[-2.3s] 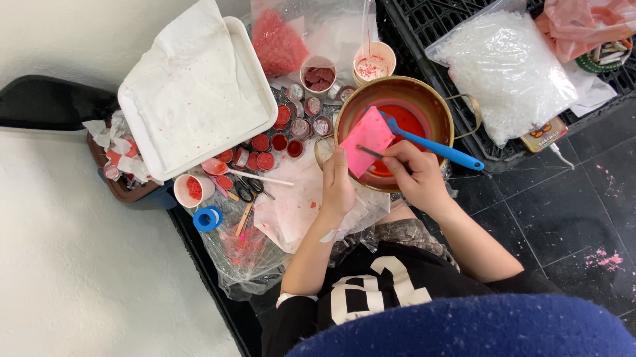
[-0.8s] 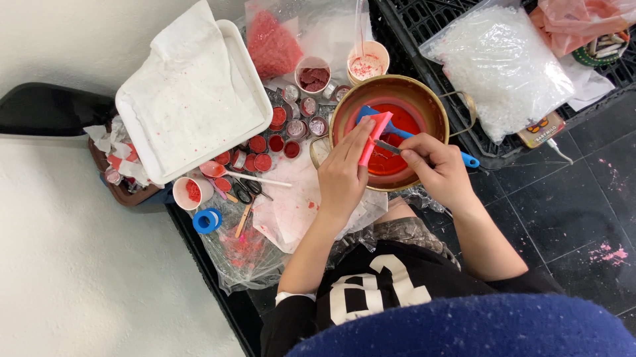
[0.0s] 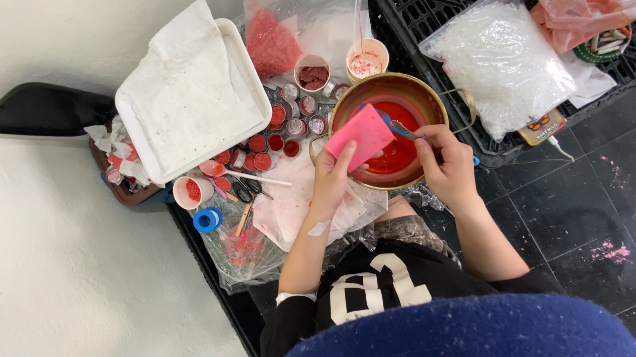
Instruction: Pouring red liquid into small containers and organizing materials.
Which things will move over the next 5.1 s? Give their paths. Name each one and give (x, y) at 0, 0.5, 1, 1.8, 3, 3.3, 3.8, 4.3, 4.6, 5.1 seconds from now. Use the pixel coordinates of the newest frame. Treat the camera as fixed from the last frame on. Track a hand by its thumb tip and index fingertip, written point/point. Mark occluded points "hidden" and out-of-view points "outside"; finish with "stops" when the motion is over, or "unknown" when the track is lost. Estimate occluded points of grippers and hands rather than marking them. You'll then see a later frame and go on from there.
pink silicone mold: (360, 138) (356, 139) (350, 139) (347, 133) (351, 123) (356, 127) (353, 131) (352, 141) stops
thin metal scraping tool: (407, 133) (403, 130) (402, 128) (387, 141) (393, 136) (387, 138) (386, 129) (384, 134) (387, 130) (386, 137)
left hand: (353, 144)/(359, 132) (350, 145)/(358, 134) (344, 145)/(348, 128) (350, 145)/(346, 124) (358, 142)/(346, 113) (353, 142)/(348, 119) (359, 146)/(352, 125) (358, 146)/(350, 132) (356, 145)/(349, 130) (357, 147)/(346, 126)
right hand: (420, 140)/(419, 134) (393, 141)/(396, 135) (403, 136)/(396, 128) (397, 148)/(389, 135) (407, 145)/(399, 127) (398, 145)/(391, 129) (396, 136)/(391, 123) (396, 139)/(390, 129) (401, 136)/(392, 123) (401, 140)/(393, 131)

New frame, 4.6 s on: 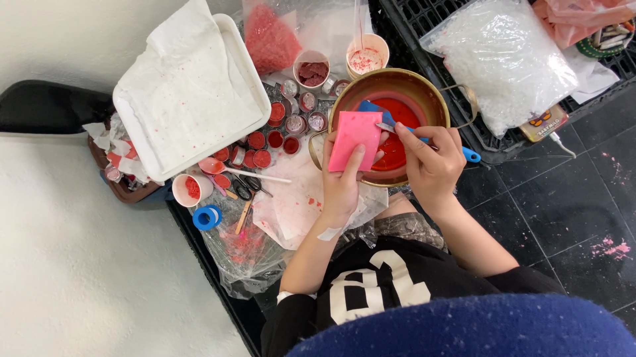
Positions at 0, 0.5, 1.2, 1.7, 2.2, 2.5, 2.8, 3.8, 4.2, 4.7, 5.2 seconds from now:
pink silicone mold: (355, 141) (356, 139) (358, 141) (364, 144) (364, 145) (360, 142) (361, 144) (366, 145) (363, 142) (369, 135) (375, 137)
thin metal scraping tool: (393, 130) (391, 137) (398, 121) (385, 133) (410, 122) (391, 123) (397, 138) (396, 126) hidden hidden hidden
left hand: (361, 145)/(354, 130) (361, 147)/(350, 125) (365, 149)/(352, 122) (370, 154)/(362, 131) (361, 158)/(347, 124) (363, 154)/(331, 128) (364, 154)/(332, 132) (362, 151)/(344, 143) (366, 156)/(306, 121) (335, 150)/(345, 129) (357, 156)/(353, 136)
right hand: (407, 137)/(398, 123) (406, 141)/(399, 131) (411, 130)/(405, 117) (401, 139)/(393, 127) (423, 129)/(417, 121) (422, 149)/(393, 125) (398, 142)/(398, 133) (404, 130)/(393, 123) (396, 139)/(399, 130) (400, 138)/(403, 131) (408, 137)/(411, 129)

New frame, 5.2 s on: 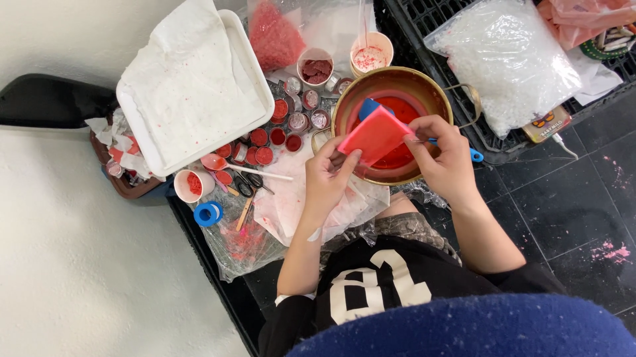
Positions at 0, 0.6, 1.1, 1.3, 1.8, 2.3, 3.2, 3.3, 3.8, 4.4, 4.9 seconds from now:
pink silicone mold: (376, 136) (396, 127) (405, 121) (412, 128) (406, 131) (404, 132) (401, 132) (402, 132) (403, 132) (404, 132) (460, 141)
left hand: (358, 154)/(354, 135) (328, 165)/(333, 154) (261, 204)/(246, 193) (249, 208)/(240, 199) (239, 199)/(235, 188) (247, 212)/(242, 205) (254, 224)/(251, 218) (253, 225)/(249, 220) (261, 214)/(245, 209) (253, 217)/(250, 216) (375, 135)/(369, 130)
right hand: (409, 136)/(411, 129) (417, 127)/(421, 122) (434, 120)/(440, 118) (444, 128)/(452, 121) (434, 127)/(443, 127) (432, 129)/(439, 126) (427, 128)/(435, 124) (427, 128)/(435, 123) (427, 129)/(436, 124) (429, 131)/(438, 124) (498, 146)/(505, 141)

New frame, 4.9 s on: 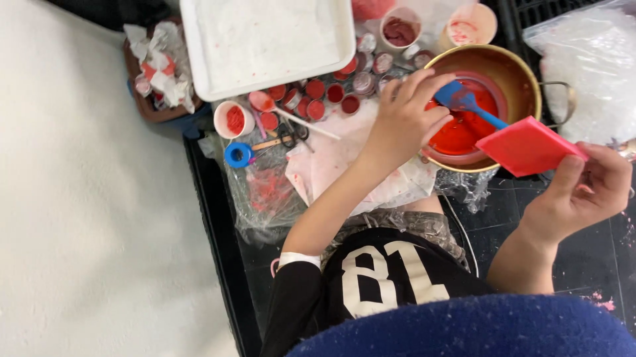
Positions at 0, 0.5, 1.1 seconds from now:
pink silicone mold: (528, 147) (500, 120) (474, 115)
left hand: (441, 119)/(437, 112) (431, 112)/(436, 94) (266, 187)/(259, 174)
right hand: (570, 158)/(575, 156) (531, 124)/(535, 122) (501, 116)/(506, 114)

